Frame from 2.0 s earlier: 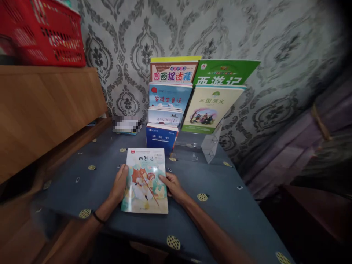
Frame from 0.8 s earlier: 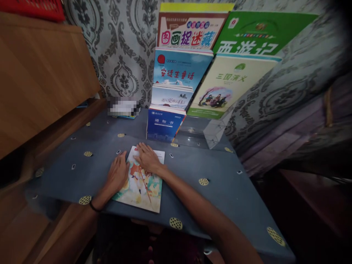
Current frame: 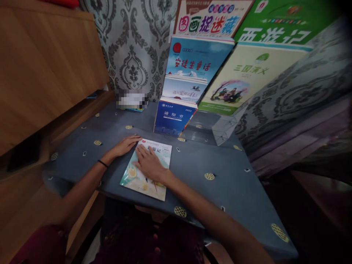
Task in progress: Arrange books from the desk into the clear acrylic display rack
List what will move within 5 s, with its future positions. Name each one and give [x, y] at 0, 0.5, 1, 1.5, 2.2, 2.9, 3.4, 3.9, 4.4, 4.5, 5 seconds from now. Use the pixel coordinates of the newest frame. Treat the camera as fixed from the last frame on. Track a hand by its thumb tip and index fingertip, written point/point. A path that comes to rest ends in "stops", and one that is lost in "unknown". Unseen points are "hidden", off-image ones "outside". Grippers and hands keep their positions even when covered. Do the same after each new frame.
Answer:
white and teal illustrated Journey to the West book: [147, 168] [148, 166] [149, 164] [149, 165] [149, 166] [163, 162] [158, 163] [152, 169] stops
left hand: [136, 142]/[143, 139] [135, 142]/[142, 139] [135, 143]/[141, 138] [137, 147]/[141, 142] [139, 152]/[138, 150] [150, 142]/[151, 145] [146, 141]/[146, 146] [142, 150]/[146, 145] stops
right hand: [133, 162]/[135, 150] [125, 209]/[122, 183] [150, 188]/[148, 164] [161, 153]/[164, 143] [160, 165]/[166, 152] [181, 153]/[171, 147] [177, 156]/[170, 149] [171, 161]/[172, 172] [145, 153]/[140, 142] [146, 151]/[143, 140] [163, 156]/[159, 147]

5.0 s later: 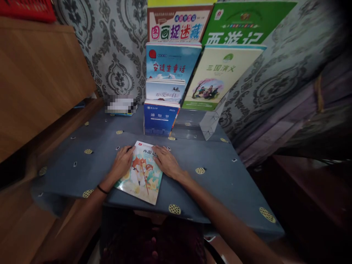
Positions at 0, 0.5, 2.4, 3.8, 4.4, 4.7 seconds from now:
white and teal illustrated Journey to the West book: [142, 172] [145, 171] [158, 161] [171, 163] hidden outside
left hand: [131, 154]/[136, 147] [141, 160]/[149, 155] [146, 151]/[147, 146] [145, 156]/[147, 134] outside outside
right hand: [154, 157]/[150, 149] [168, 158]/[161, 151] [172, 170]/[168, 159] [196, 169]/[181, 159] unknown

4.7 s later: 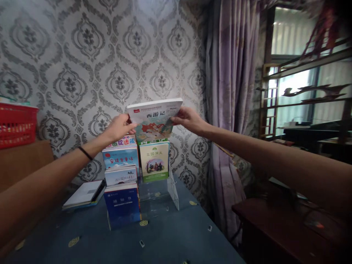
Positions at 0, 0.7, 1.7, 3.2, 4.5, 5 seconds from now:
white and teal illustrated Journey to the West book: [154, 123] [154, 130] [155, 139] [153, 136] stops
right hand: [167, 119]/[167, 113] [165, 127]/[164, 123] [166, 135]/[162, 133] [161, 133]/[163, 134] [159, 139]/[164, 140] [159, 136]/[161, 134]

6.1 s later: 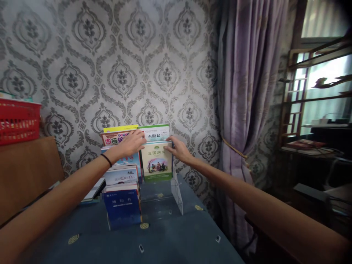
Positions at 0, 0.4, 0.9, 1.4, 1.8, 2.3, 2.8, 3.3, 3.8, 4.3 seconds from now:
left hand: [143, 146]/[144, 142] [122, 134]/[123, 131] [119, 132]/[122, 132] [122, 133]/[125, 129] [106, 131]/[108, 128] [112, 138]/[116, 136] [111, 138]/[116, 135] [111, 138]/[115, 137] [110, 140]/[116, 141] [109, 139]/[117, 141]
right hand: [166, 147]/[165, 143] [162, 144]/[164, 141] [149, 133]/[147, 130] [134, 130]/[137, 126] [134, 130]/[135, 127] [135, 130]/[135, 125] [136, 130]/[135, 125] [139, 133]/[137, 124] [141, 133]/[139, 127] [140, 133]/[139, 126]

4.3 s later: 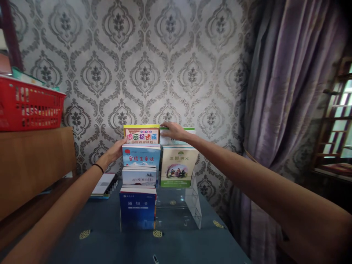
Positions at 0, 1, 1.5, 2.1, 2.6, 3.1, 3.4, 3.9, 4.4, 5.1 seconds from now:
white sheet of paper: [103, 183] [103, 183] [103, 183] [94, 186] [94, 186] [72, 254] outside outside outside outside
left hand: [129, 137]/[136, 140] [104, 167]/[107, 170] [86, 219]/[89, 219] [101, 195]/[102, 189] [97, 194]/[99, 194] outside outside [101, 258]/[108, 241] outside outside
right hand: [161, 133]/[160, 126] [170, 206]/[177, 220] outside outside outside outside outside outside outside outside

